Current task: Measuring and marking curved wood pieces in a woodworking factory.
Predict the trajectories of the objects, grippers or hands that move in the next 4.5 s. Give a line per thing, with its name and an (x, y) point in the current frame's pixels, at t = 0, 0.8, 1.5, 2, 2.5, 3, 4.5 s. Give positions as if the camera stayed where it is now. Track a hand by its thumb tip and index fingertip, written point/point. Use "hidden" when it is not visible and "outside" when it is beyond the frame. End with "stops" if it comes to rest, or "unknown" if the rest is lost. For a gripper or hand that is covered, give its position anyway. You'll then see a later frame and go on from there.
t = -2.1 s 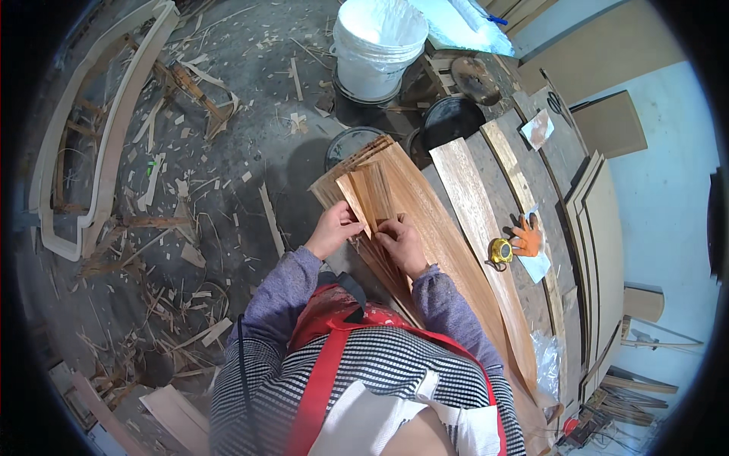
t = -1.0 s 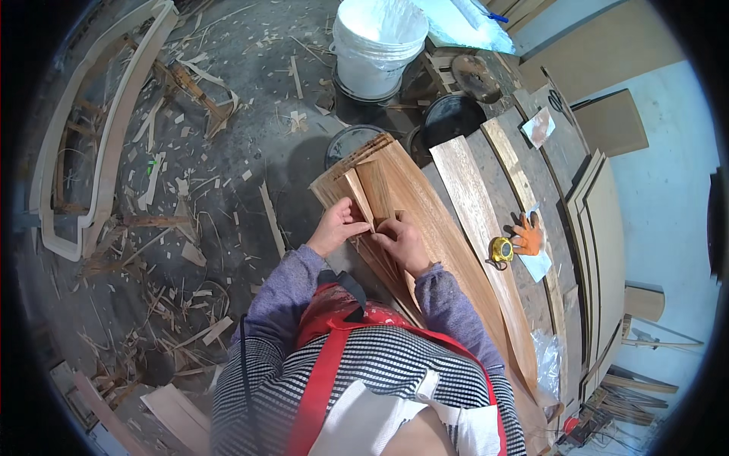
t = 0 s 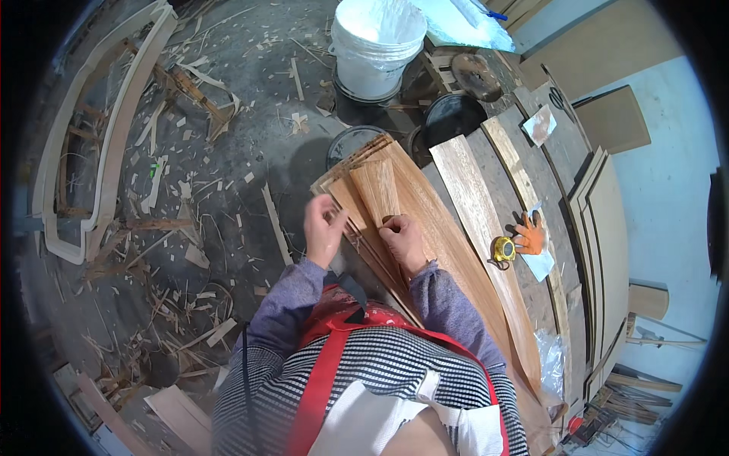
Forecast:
yellow tape measure: (502, 250) (502, 250) (502, 250) (506, 251) (521, 267) (425, 247) (410, 294)
bunch of wide reddish wood veneer sheets: (441, 242) (442, 242) (445, 245) (459, 298) (454, 291) (463, 288) (463, 288)
left hand: (347, 213)/(337, 198) (369, 219)/(368, 215) (366, 221)/(367, 216) (360, 233)/(346, 212) (373, 226)/(376, 221) (383, 231)/(389, 230) (376, 225)/(375, 214)
right hand: (383, 232)/(384, 230) (381, 233)/(383, 234) (380, 229)/(380, 229) (505, 256)/(517, 244) (523, 265)/(516, 252) (443, 228)/(424, 226) (446, 369)/(438, 372)

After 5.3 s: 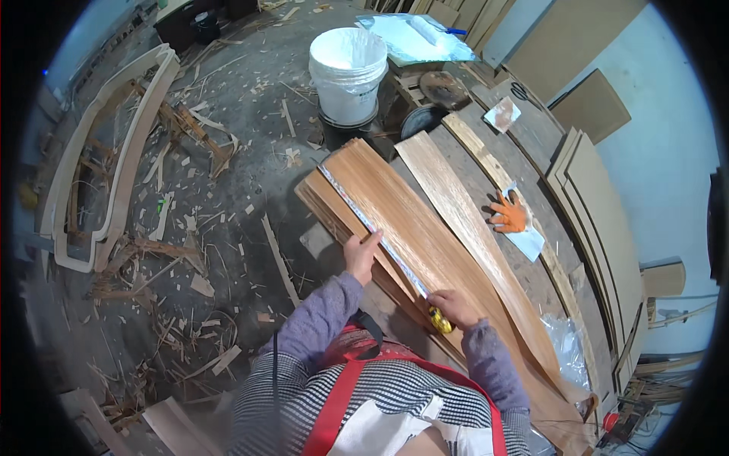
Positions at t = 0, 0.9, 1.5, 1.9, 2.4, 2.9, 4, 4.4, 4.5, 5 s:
yellow tape measure: (440, 320) (530, 421) (523, 417) (517, 412) (517, 410) (532, 426) (532, 425) (534, 423) (532, 421) (546, 435)
left hand: (376, 231)/(374, 231) (331, 196)/(330, 197) (457, 349)/(459, 347) (502, 388)/(502, 388) (501, 380)/(499, 381) (501, 385)/(499, 383) (518, 408)/(518, 408) (524, 399)/(519, 400) (522, 397)/(518, 398) (516, 398)/(514, 401)
right hand: (431, 300)/(429, 306) (524, 406)/(522, 410) (520, 403)/(518, 406) (515, 398)/(514, 397) (517, 396)/(513, 394) (529, 412)/(525, 414) (527, 412)/(523, 414) (529, 409)/(525, 411) (528, 408)/(524, 409) (542, 423)/(537, 427)

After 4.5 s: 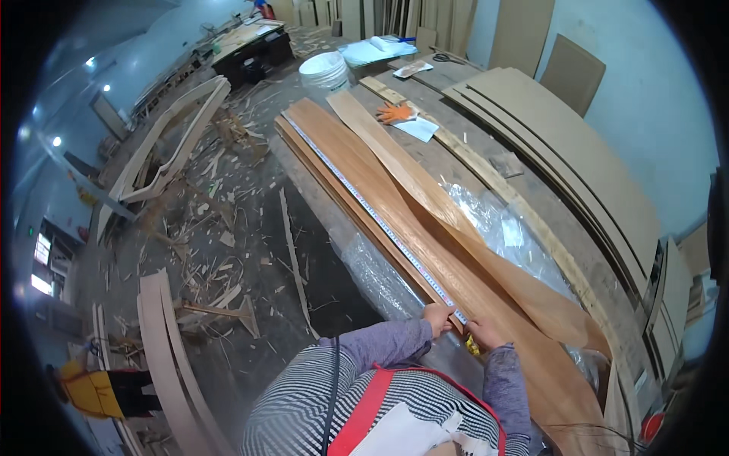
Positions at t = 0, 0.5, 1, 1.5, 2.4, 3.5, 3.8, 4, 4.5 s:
yellow tape measure: (472, 344) (504, 383) (499, 384) (499, 385) (482, 373) (471, 399) (460, 389) (470, 347) (464, 351)
bunch of wide reddish wood veneer sheets: (416, 242) (416, 242) (416, 242) (416, 242) (495, 316) (494, 324) (500, 322) (505, 318) (501, 322)
left hand: (456, 305)/(453, 310) (448, 306)/(446, 312) (450, 314)/(451, 318) (465, 338)/(466, 337) (461, 338)/(462, 337) (467, 334)/(466, 332) (472, 333)/(472, 331) (481, 328)/(481, 326) (474, 336)/(475, 332)
right hand: (469, 326)/(467, 332) (502, 367)/(498, 376) (496, 365)/(494, 372) (497, 365)/(495, 371) (484, 351)/(480, 350) (476, 381)/(468, 380) (462, 388)/(463, 371) (461, 352)/(471, 339) (465, 362)/(479, 352)

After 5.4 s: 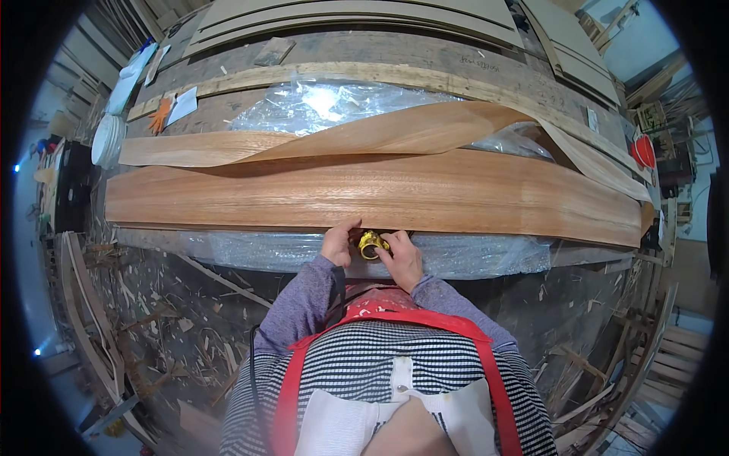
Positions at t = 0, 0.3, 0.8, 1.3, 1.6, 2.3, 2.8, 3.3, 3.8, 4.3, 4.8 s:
yellow tape measure: (371, 243) (365, 244) (367, 230) (367, 229) (372, 232) hidden hidden (353, 233) (353, 233) hidden hidden
bunch of wide reddish wood veneer sheets: (359, 196) (359, 193) (360, 187) (360, 186) (362, 186) (361, 185) (360, 186) (456, 148) stops
left hand: (359, 218)/(359, 223) (357, 213)/(357, 218) (356, 209)/(355, 213) (354, 208)/(355, 211) (356, 210)/(358, 215) (356, 213)/(360, 217) (350, 214)/(359, 219) (330, 233)/(340, 240) (342, 220)/(348, 222) (589, 242)/(589, 238) (640, 232)/(639, 227)
right hand: (379, 251)/(385, 237) (370, 252)/(377, 238) (378, 231)/(383, 225) (370, 231)/(374, 226) (372, 232)/(372, 225) (366, 242)/(370, 225) (364, 241)/(367, 222) (383, 250)/(385, 235) (453, 285)/(447, 278) (553, 329)/(549, 323) (610, 292)/(607, 289)

